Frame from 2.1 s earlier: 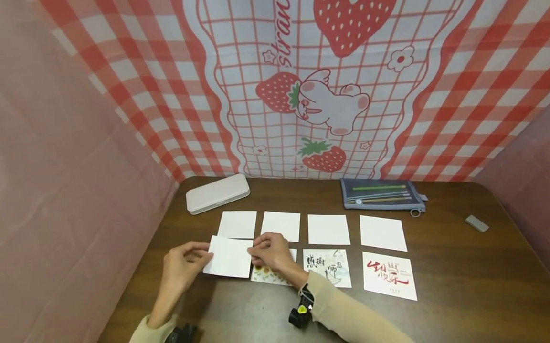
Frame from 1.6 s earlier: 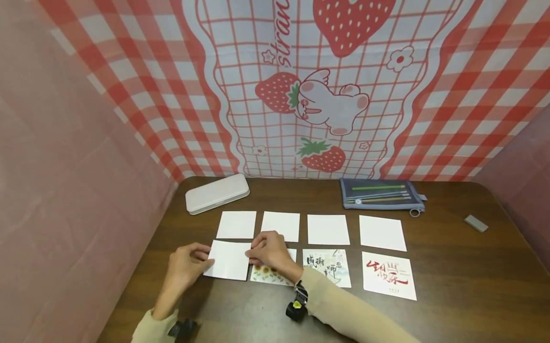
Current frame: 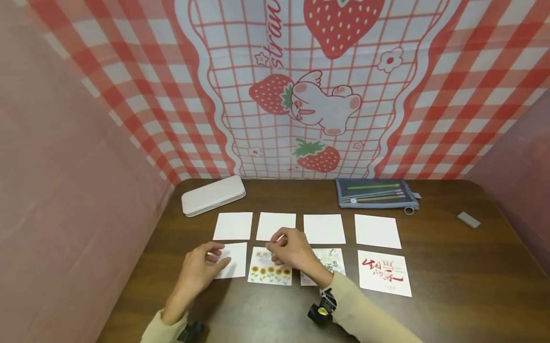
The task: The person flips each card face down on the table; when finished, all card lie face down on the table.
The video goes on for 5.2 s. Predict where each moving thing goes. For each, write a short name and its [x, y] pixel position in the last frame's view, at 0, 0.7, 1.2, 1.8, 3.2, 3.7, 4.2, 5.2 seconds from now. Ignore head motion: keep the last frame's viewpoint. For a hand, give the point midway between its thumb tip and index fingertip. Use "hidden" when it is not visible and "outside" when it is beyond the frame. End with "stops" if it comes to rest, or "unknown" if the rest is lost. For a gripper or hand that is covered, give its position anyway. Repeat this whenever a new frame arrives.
sunflower card with white back: [271, 266] [271, 266] [271, 267] [268, 268] [272, 261] [275, 257] [273, 252] [274, 260]
left hand: [228, 253] [257, 251] [259, 253] [254, 253] [274, 258] [267, 256] [254, 254] [255, 258]
right hand: [268, 245] [290, 252] [291, 254] [293, 253] [276, 258] [281, 252] [291, 247] [293, 254]

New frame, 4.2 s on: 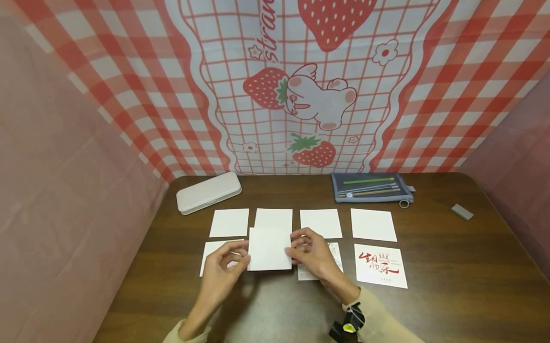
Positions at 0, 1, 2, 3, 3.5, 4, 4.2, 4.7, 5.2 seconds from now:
left hand: [250, 251] [252, 255] [255, 256] [278, 256] [300, 259] [309, 264] stops
right hand: [288, 243] [290, 250] [289, 251] [309, 244] [326, 243] [336, 248] [337, 250] [340, 251] [345, 250]

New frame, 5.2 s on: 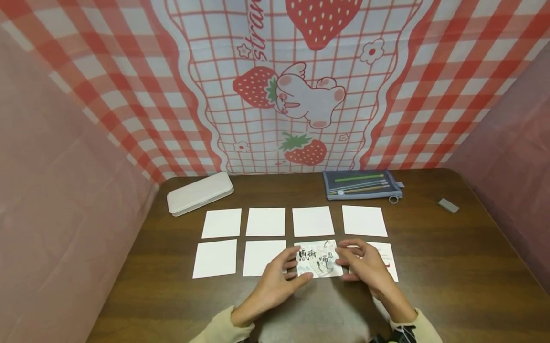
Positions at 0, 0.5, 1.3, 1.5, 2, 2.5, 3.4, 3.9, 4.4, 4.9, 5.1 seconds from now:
black calligraphy card with white back: [318, 259] [319, 257] [315, 254] [316, 250] [318, 248] [317, 251] [318, 256] stops
left hand: [306, 260] [308, 261] [317, 254] [317, 251] [309, 245] [298, 246] [298, 255] [297, 254] [319, 255] [350, 258] [357, 258]
right hand: [337, 246] [340, 243] [324, 248] [320, 247] [325, 242] [332, 246] [334, 249] [336, 246] [359, 242] [386, 246] [391, 247]

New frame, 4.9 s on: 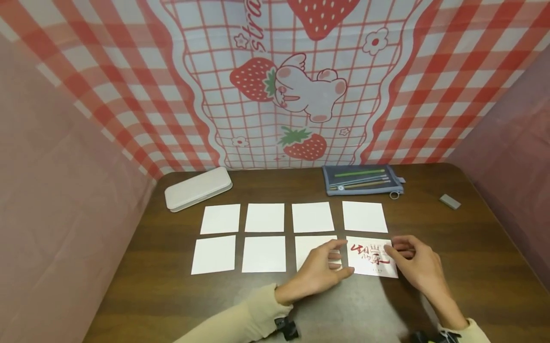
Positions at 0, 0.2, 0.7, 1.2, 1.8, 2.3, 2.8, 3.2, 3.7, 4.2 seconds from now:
left hand: [350, 255] [357, 256] [363, 254] [362, 254] [366, 252] [370, 245] [364, 243] [353, 238] [350, 245] [351, 248]
right hand: [387, 243] [392, 244] [391, 246] [389, 245] [397, 238] [377, 245] [376, 242] [381, 243] [388, 248] [388, 250]

